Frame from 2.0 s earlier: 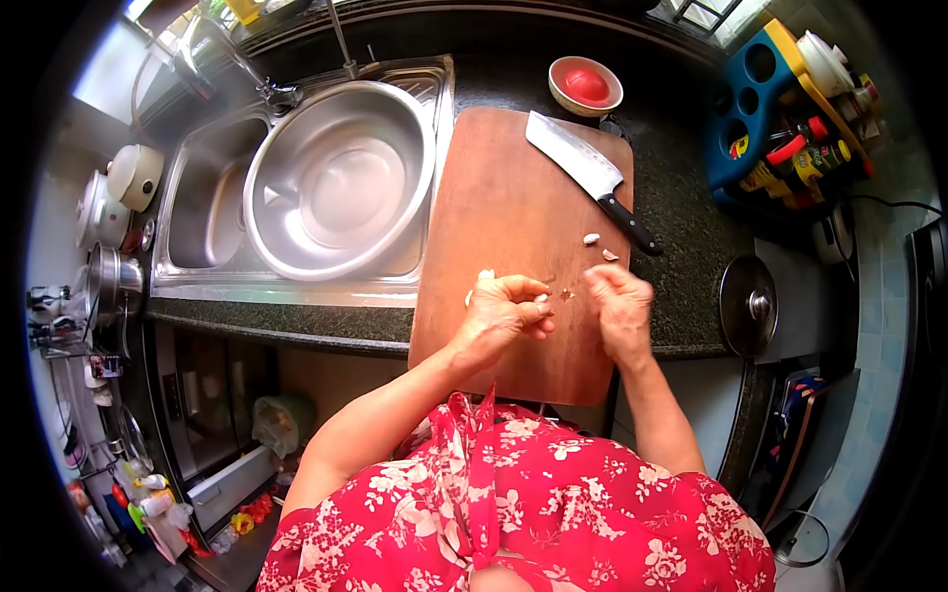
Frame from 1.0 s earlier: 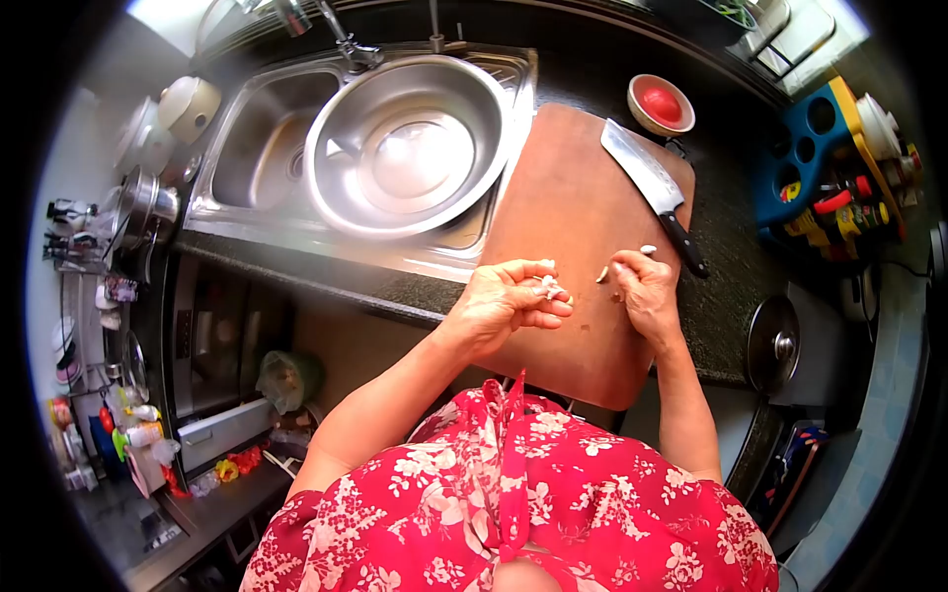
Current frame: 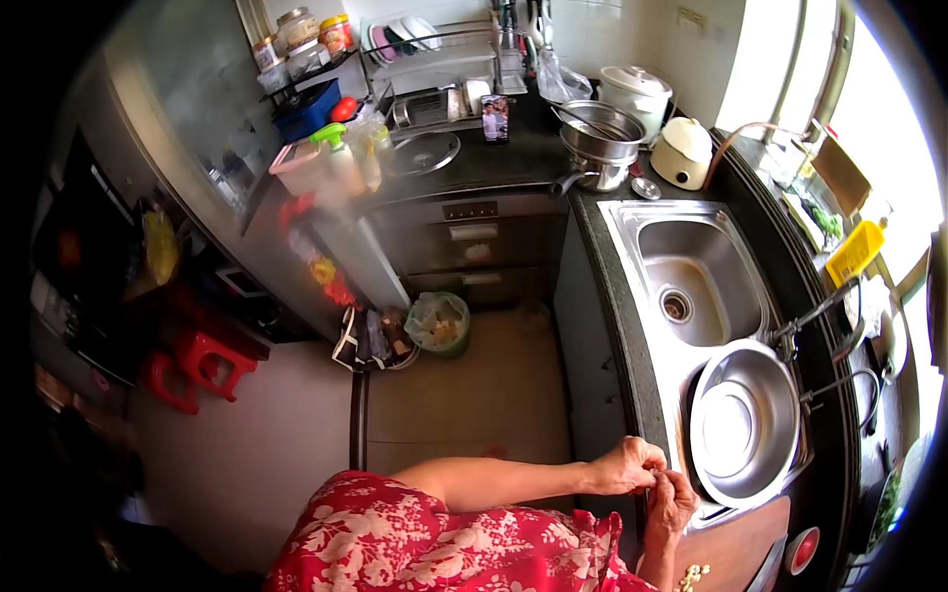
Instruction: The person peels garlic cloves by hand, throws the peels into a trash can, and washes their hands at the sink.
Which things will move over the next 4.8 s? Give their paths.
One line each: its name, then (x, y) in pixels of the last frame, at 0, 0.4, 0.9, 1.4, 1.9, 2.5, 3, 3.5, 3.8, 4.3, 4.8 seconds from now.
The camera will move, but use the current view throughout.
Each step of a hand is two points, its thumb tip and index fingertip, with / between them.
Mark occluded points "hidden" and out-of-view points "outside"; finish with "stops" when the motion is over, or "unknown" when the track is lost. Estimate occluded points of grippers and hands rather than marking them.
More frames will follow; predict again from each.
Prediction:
garlic clove: (655, 474) (578, 392) (518, 321) (526, 303) (556, 307) (549, 302) (537, 309) (532, 313) (531, 318) (534, 325) (539, 316)
left hand: (656, 479)/(660, 477) (581, 396)/(573, 395) (515, 327)/(511, 329) (526, 301)/(527, 300) (557, 306)/(557, 305) (548, 305)/(548, 302) (538, 315)/(536, 312) (531, 313)/(532, 315) (533, 315)/(533, 316) (535, 324)/(535, 321) (537, 318)/(536, 313)
right hand: (663, 474)/(656, 478) (587, 394)/(579, 401) (529, 329)/(522, 335) (536, 305)/(529, 314) (565, 307)/(557, 314) (557, 300)/(551, 310) (544, 308)/(540, 315) (541, 312)/(537, 323) (540, 315)/(534, 328) (542, 327)/(538, 331) (545, 317)/(540, 322)

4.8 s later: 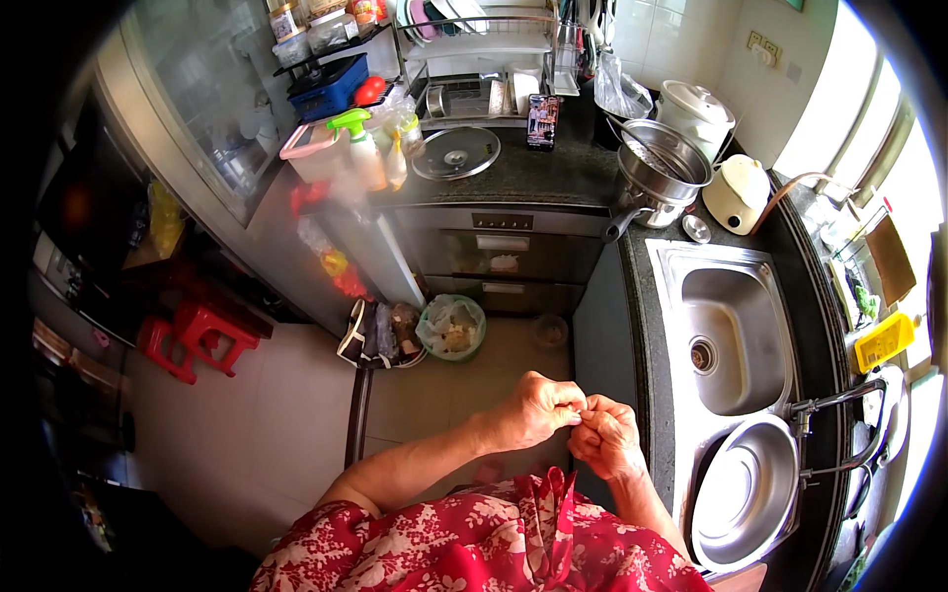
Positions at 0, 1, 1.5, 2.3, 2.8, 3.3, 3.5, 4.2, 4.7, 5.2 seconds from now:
garlic clove: (582, 413) (579, 405) (577, 402) (576, 404) (574, 411) (573, 414) (573, 414) (566, 410) (567, 406) (566, 400)
left hand: (579, 413)/(579, 408) (581, 405)/(578, 404) (578, 394)/(578, 402) (572, 396)/(575, 399) (570, 407)/(571, 412) (572, 411)/(572, 420) (572, 413)/(571, 422) (565, 405)/(563, 416) (562, 401)/(560, 413) (564, 394)/(562, 404)
right hand: (586, 409)/(580, 416) (588, 404)/(584, 411) (589, 405)/(583, 410) (580, 407)/(578, 409) (580, 416)/(581, 416) (576, 424)/(574, 422) (575, 424)/(573, 424) (565, 419)/(563, 420) (569, 417)/(559, 424) (572, 410)/(560, 415)

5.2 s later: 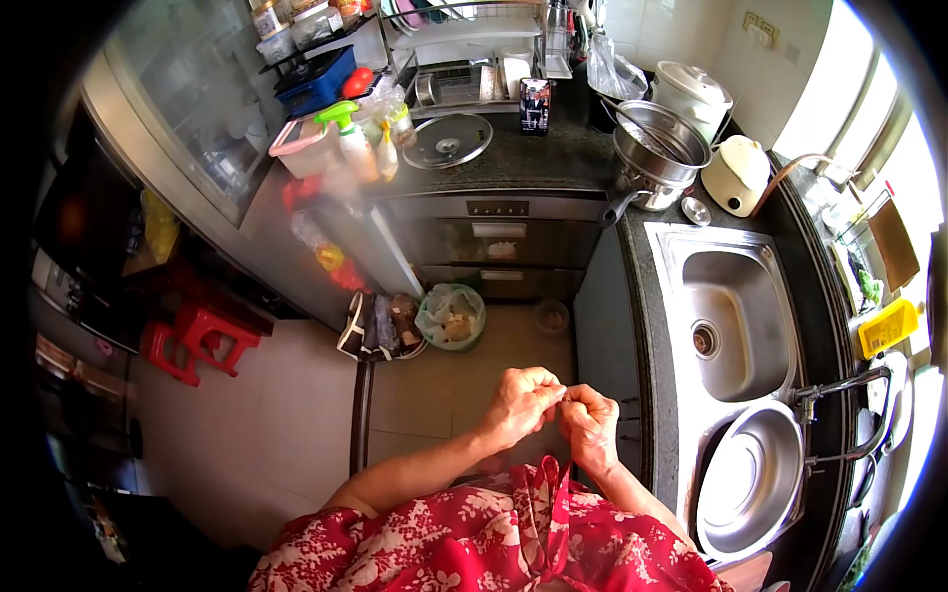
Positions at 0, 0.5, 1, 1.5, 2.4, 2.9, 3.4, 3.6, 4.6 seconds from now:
right hand: (571, 402)/(559, 407) (569, 397)/(561, 403) (569, 402)/(563, 408) (569, 403)/(567, 404) (577, 400)/(570, 404) (576, 393)/(570, 404) (588, 385)/(578, 401) (587, 387)/(577, 400) (591, 400)/(587, 400)

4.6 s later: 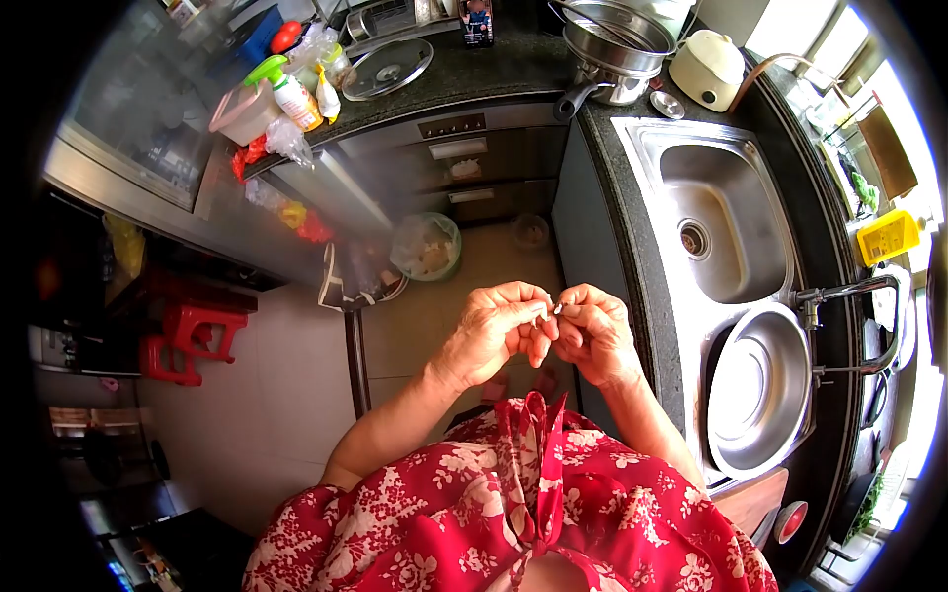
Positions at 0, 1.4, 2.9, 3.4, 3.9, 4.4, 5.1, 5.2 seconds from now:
garlic clove: (544, 315) (541, 314) (538, 334) (603, 407) (672, 536) (688, 554) hidden hidden
garlic clove: hidden hidden hidden hidden hidden outside (689, 577) (686, 575)
left hand: (534, 299)/(549, 305) (540, 298)/(551, 299) (536, 321)/(538, 331) (607, 401)/(600, 406) (680, 532)/(674, 535) (692, 555)/(691, 553) (687, 580)/(689, 576) (685, 575)/(689, 570)
right hand: (569, 308)/(564, 309) (588, 297)/(580, 299) (536, 339)/(539, 346) (602, 418)/(602, 416) (673, 542)/(670, 536) outside (682, 581)/(689, 579) (685, 580)/(688, 576)

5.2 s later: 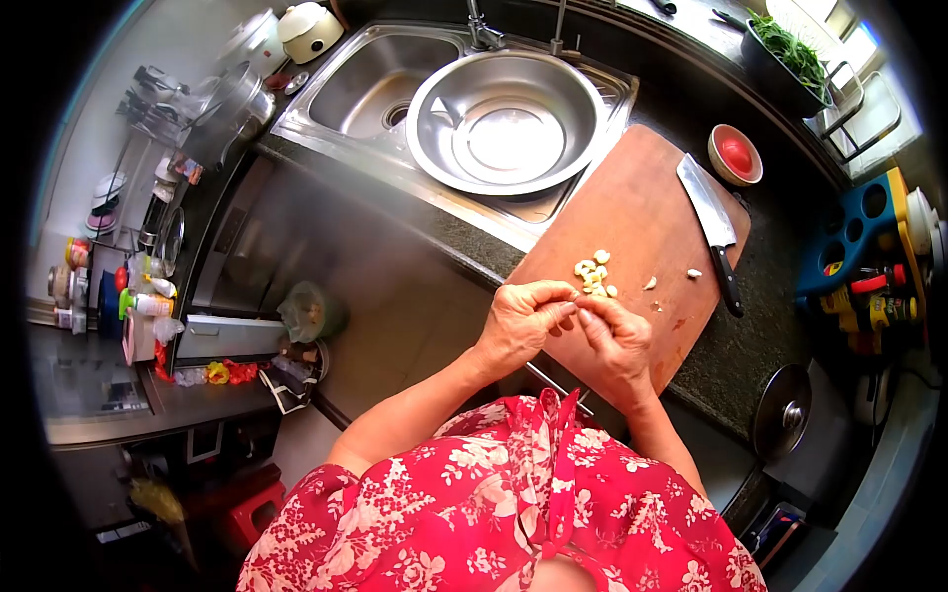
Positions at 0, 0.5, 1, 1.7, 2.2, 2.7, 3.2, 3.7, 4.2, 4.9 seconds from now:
garlic clove: (576, 306) (539, 291) (509, 288) (513, 285) (507, 278) (502, 283) (500, 278) stops
left hand: (571, 306)/(577, 298) (523, 302)/(538, 294) (494, 301)/(491, 303) (496, 306)/(499, 292) (493, 285)/(488, 302) (482, 277)/(489, 292) stops
right hand: (582, 312)/(582, 304) (544, 289)/(538, 294) (521, 283)/(519, 290) (511, 284)/(512, 298) (519, 272)/(519, 278) (520, 274)/(520, 280) (510, 277)/(508, 283) (502, 275)/(503, 282) stops

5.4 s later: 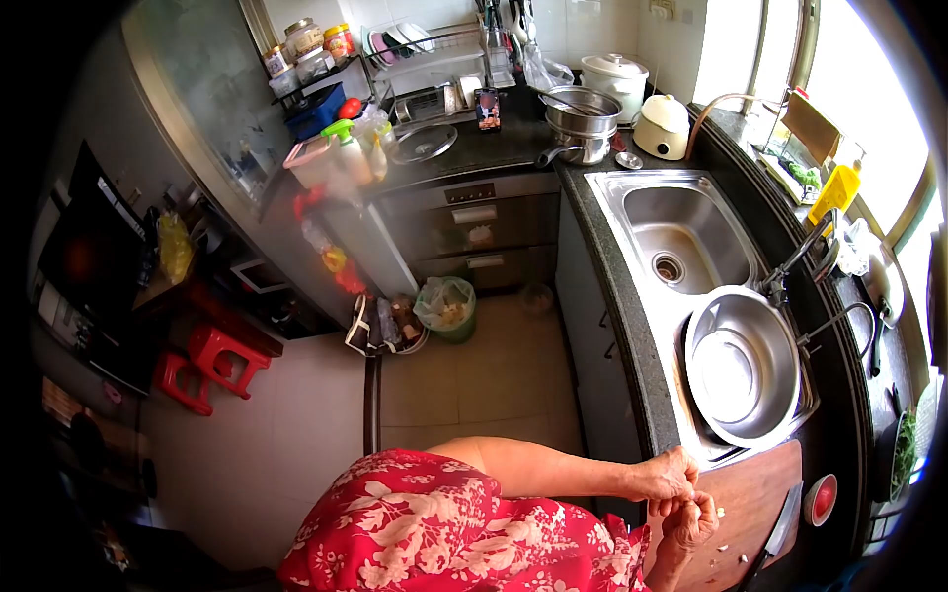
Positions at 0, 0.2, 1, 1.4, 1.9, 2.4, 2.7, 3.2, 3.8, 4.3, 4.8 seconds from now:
garlic clove: (692, 496) (691, 496) (690, 491) (696, 499) (696, 498) (698, 499) (699, 505) (701, 514) (704, 515) (721, 516) (720, 513)
left hand: (692, 494)/(684, 496) (683, 492)/(683, 496) (684, 489)/(680, 496) (687, 497)/(685, 503) (686, 499)/(686, 504) (687, 499)/(688, 503) (690, 505)/(694, 509) (701, 508)/(700, 511) (704, 508)/(703, 510) (720, 515)/(715, 518) (707, 520)/(707, 523)
right hand: (691, 497)/(689, 498) (691, 495)/(688, 498) (691, 499)/(684, 499) (697, 505)/(691, 505) (694, 508)/(687, 506) (695, 506)/(688, 508) (699, 511)/(691, 515) (708, 516)/(701, 516) (713, 515)/(706, 519) (724, 520)/(714, 522) (718, 522)/(709, 528)

